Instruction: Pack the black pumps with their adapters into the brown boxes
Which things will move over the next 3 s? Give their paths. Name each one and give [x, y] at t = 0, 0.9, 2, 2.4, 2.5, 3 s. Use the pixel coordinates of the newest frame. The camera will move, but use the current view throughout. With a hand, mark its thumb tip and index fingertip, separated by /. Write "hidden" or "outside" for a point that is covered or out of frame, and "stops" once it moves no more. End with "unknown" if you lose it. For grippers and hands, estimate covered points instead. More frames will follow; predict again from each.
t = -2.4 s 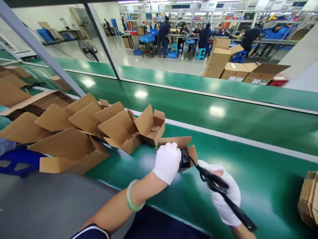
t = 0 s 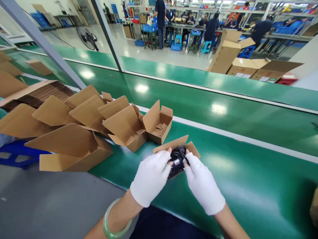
small brown cardboard box: [176, 157] [162, 160] [159, 171] [162, 178] stops
black pump with adapter and cable: [177, 160] [169, 163] [160, 172] hidden hidden hidden
left hand: [170, 161]/[171, 152] [165, 174]/[163, 177] [144, 171]/[134, 168] [146, 169]/[144, 181] [146, 176]/[146, 183] [160, 195]/[155, 169]
right hand: [188, 162]/[184, 151] [181, 179]/[169, 178] [166, 167]/[167, 150] [173, 171]/[178, 169] [177, 171]/[180, 173] [172, 189]/[165, 169]

